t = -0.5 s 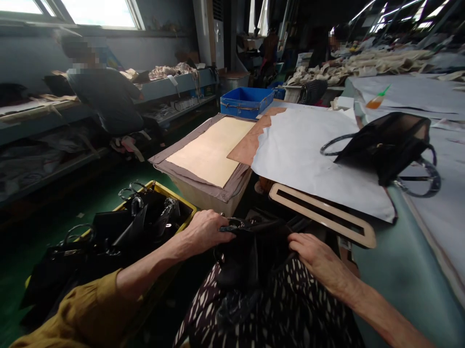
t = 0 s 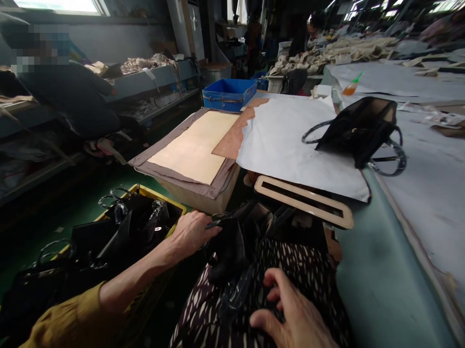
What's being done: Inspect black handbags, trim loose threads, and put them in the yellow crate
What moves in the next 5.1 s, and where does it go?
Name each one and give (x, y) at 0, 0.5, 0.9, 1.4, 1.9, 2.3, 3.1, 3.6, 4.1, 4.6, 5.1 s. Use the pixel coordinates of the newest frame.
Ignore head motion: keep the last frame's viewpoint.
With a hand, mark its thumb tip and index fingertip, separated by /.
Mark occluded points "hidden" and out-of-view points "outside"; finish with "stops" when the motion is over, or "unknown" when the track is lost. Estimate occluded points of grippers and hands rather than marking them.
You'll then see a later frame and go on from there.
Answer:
black handbag with plastic-wrapped handles: (238, 244) (234, 238) (252, 242) (262, 252) (255, 252) (244, 244) (244, 252) (246, 260) (249, 256) stops
left hand: (218, 229)/(206, 234) (214, 224)/(210, 225) (213, 219)/(212, 218) (220, 248)/(212, 253) (221, 261)/(216, 268) (214, 255)/(207, 264) (195, 245)/(192, 230) (238, 222)/(245, 218) (238, 221)/(240, 216) (239, 213)/(238, 215) (238, 210)/(241, 210)
right hand: (257, 307)/(263, 280) (266, 285)/(257, 258) (303, 257)/(298, 244) (324, 288)/(319, 284) (255, 250)/(247, 239) (270, 266)/(259, 252) (287, 275)/(282, 271) (287, 281)/(281, 274) (290, 276)/(286, 270) stops

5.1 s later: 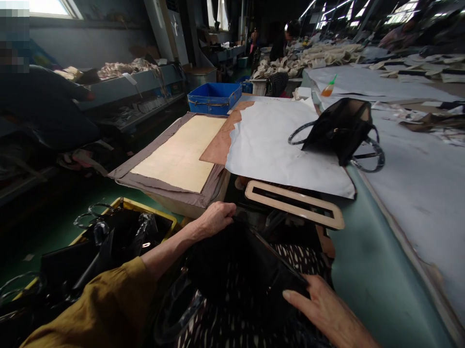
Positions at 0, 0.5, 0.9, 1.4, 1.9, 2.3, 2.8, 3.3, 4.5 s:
black handbag with plastic-wrapped handles: (243, 273) (252, 283) (249, 281) (248, 281) (251, 283) (251, 283) (246, 282) stops
left hand: (230, 221)/(232, 221) (229, 233)/(238, 233) (233, 234)/(239, 234) (233, 236)/(239, 236) (232, 237)/(239, 237) (232, 238)/(238, 237) (233, 239)/(239, 238) (233, 239)/(239, 238) (230, 229)/(231, 235)
right hand: (289, 291)/(283, 287) (305, 292)/(291, 282) (302, 279)/(286, 254) (301, 266)/(292, 272) (298, 261)/(298, 276) (295, 256)/(287, 259) (268, 244)/(277, 258) (242, 234)/(246, 243) (232, 230)/(235, 233)

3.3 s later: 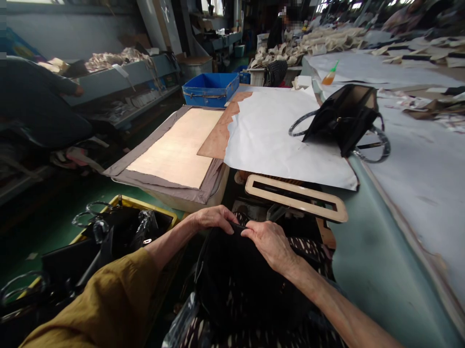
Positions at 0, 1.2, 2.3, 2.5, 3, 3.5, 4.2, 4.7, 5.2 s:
black handbag with plastic-wrapped handles: (243, 280) (247, 281) (223, 243) (219, 237) (239, 279) (238, 280) (243, 282) stops
left hand: (234, 235)/(240, 233) (231, 225)/(231, 231) (185, 203)/(192, 194) (193, 211)/(202, 203) (208, 256)/(216, 246) (209, 240)/(219, 235) (213, 238)/(217, 241) (217, 235)/(238, 237) (229, 241)/(239, 239)
right hand: (243, 230)/(248, 239) (233, 225)/(235, 229) (235, 194)/(237, 197) (243, 215)/(247, 219) (263, 262)/(270, 271) (256, 260)/(261, 271) (256, 259)/(267, 271) (254, 257)/(267, 271) (254, 253)/(271, 264)

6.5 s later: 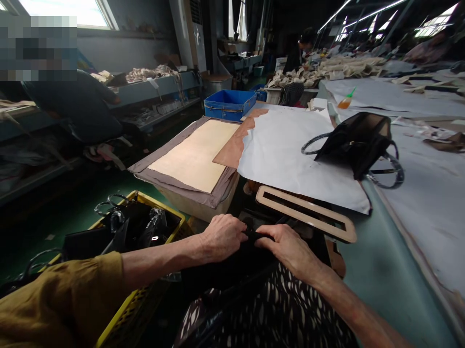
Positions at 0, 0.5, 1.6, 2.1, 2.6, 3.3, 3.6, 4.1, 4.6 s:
black handbag with plastic-wrapped handles: (232, 271) (239, 289) (233, 280) (235, 284) (233, 282) (244, 276) (248, 263) (247, 248) (244, 245)
left hand: (243, 237)/(240, 242) (248, 250)/(246, 256) (215, 246)/(215, 249) (213, 246)/(212, 253) (248, 259)/(243, 258) (252, 241)/(248, 239) (245, 229)/(246, 230) (232, 222)/(230, 228) (229, 220)/(225, 225)
right hand: (259, 242)/(251, 241) (258, 248)/(252, 254) (252, 246)/(262, 260) (250, 247)/(261, 262) (251, 250)/(250, 257) unknown

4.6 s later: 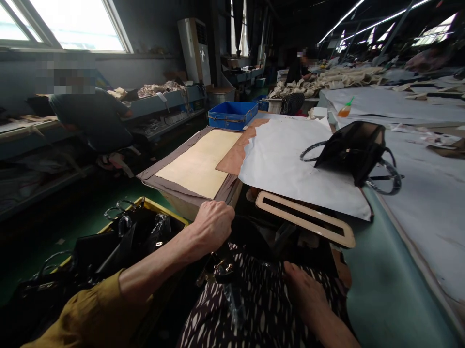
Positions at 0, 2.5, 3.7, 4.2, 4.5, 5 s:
black handbag with plastic-wrapped handles: (243, 246) (236, 295) (245, 281) (248, 279) stops
right hand: (293, 274)/(281, 263) (265, 298)/(269, 271) (282, 267)/(270, 256) (283, 264)/(273, 255) (282, 262)/(272, 254) (282, 260)/(275, 265)

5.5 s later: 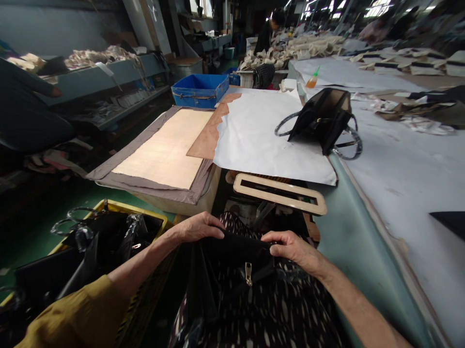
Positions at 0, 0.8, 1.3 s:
left hand: (224, 236)/(226, 238) (230, 229)/(223, 238) (229, 225)/(215, 230)
right hand: (269, 250)/(261, 245) (266, 236)/(265, 250) (263, 233)/(274, 247)

